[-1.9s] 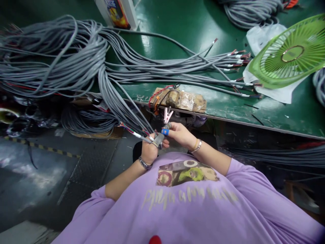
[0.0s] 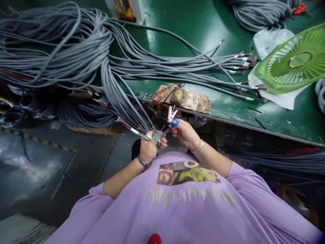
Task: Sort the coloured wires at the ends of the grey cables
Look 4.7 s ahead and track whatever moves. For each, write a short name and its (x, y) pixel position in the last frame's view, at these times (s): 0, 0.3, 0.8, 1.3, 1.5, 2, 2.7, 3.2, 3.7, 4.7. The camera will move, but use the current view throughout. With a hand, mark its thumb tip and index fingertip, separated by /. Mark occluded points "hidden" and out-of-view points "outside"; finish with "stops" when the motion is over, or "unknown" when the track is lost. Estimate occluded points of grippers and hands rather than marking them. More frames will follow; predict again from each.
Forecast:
left hand: (162, 132)/(162, 137) (164, 133)/(164, 139) (166, 135)/(167, 142) (165, 134)/(166, 139) (163, 132)/(163, 138) (168, 136)/(167, 143) (164, 132)/(164, 137) (166, 135)/(166, 142) (168, 137)/(167, 145) (169, 127)/(169, 133)
right hand: (171, 122)/(174, 127) (165, 133)/(166, 131) (168, 128)/(172, 130) (166, 132)/(169, 133) (171, 127)/(174, 129) (164, 132)/(169, 132) (166, 129)/(170, 132) (171, 125)/(175, 129) (164, 134)/(169, 129) (175, 105)/(167, 113)

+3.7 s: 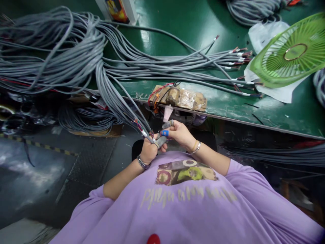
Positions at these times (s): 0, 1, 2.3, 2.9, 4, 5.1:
left hand: (165, 137)/(165, 144) (165, 127)/(166, 133) (164, 126)/(165, 131) (164, 126)/(165, 131) (163, 130)/(164, 136) (162, 129)/(163, 133)
right hand: (160, 134)/(166, 129) (170, 104)/(163, 113) (173, 104)/(165, 115) (174, 101)/(164, 113) (165, 125)/(169, 127) (173, 109)/(165, 121)

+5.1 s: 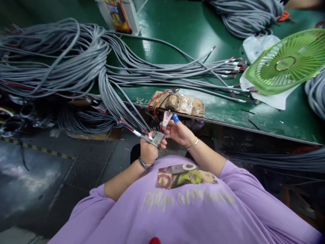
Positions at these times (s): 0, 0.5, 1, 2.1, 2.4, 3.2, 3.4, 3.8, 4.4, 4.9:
left hand: (162, 133)/(162, 138) (173, 142)/(169, 147) (171, 139)/(170, 145) (162, 137)/(166, 142) (163, 138)/(166, 143) (163, 138)/(166, 144) (165, 141)/(167, 146) (163, 139)/(164, 143) (163, 139)/(162, 145) (159, 135)/(161, 138)
right hand: (172, 114)/(165, 126) (164, 136)/(166, 137) (166, 136)/(169, 135) (164, 135)/(167, 136) (162, 134)/(164, 134) (163, 134)/(166, 137) (163, 134)/(166, 136) (163, 137)/(166, 136) (163, 137)/(166, 137) (167, 132)/(168, 133)

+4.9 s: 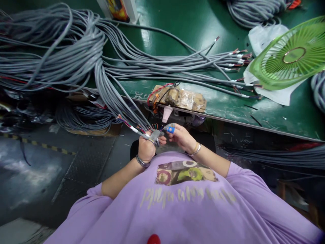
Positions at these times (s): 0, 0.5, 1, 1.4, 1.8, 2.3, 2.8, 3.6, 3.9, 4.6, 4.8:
left hand: (159, 130)/(160, 134) (160, 131)/(160, 134) (159, 130)/(159, 136) (163, 130)/(163, 137) (163, 133)/(163, 140) (161, 131)/(162, 137) (161, 127)/(162, 134) (163, 126)/(164, 132) (163, 129)/(163, 136) (161, 124)/(163, 130) (162, 125)/(163, 130)
right hand: (167, 128)/(168, 129) (165, 132)/(168, 132) (175, 112)/(170, 121) (166, 123)/(165, 127) (164, 129)/(167, 129) (164, 127)/(167, 129) (169, 108)/(165, 116) (173, 102)/(165, 115) (176, 104)/(164, 117) (172, 108)/(167, 118) (172, 106)/(164, 117)

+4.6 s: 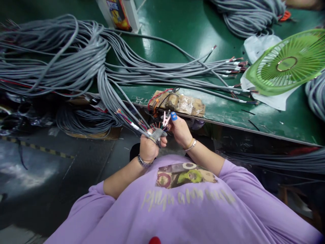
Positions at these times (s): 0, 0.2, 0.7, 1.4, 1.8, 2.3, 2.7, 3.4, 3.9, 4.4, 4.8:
left hand: (161, 129)/(163, 134) (162, 129)/(163, 134) (161, 133)/(162, 138) (167, 137)/(166, 143) (167, 139)/(166, 145) (164, 137)/(164, 142) (165, 138)/(166, 143) (162, 129)/(163, 134) (163, 129)/(164, 134) stops
right hand: (172, 112)/(167, 122) (172, 111)/(164, 121) (173, 112)/(165, 123) (168, 131)/(168, 134) (165, 138)/(168, 137) (166, 135)/(167, 134) (164, 136)/(167, 135) (168, 111)/(167, 121) (172, 107)/(163, 119) (175, 107)/(164, 120) (170, 111)/(162, 118)

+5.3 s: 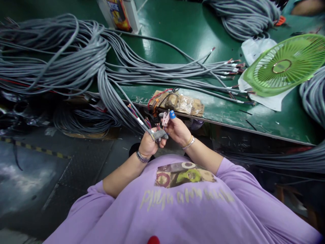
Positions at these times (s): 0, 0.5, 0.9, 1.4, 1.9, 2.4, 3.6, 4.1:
bunch of grey cables with coloured wire ends: (115, 107) (116, 107) (116, 107) (116, 107) (113, 106) (112, 111) (110, 114) (117, 115)
left hand: (165, 130)/(165, 136) (159, 128)/(160, 133) (160, 127)/(159, 129) (162, 129)/(161, 131) (153, 131)/(154, 136) (154, 133)/(158, 138) (164, 152)/(158, 157) (169, 154)/(162, 158)
right hand: (171, 108)/(164, 117) (169, 111)/(164, 119) (171, 110)/(164, 120) (172, 109)/(163, 118) (181, 121)/(175, 128) (186, 135)/(183, 137) (158, 154)/(157, 145) (159, 152)/(158, 145)

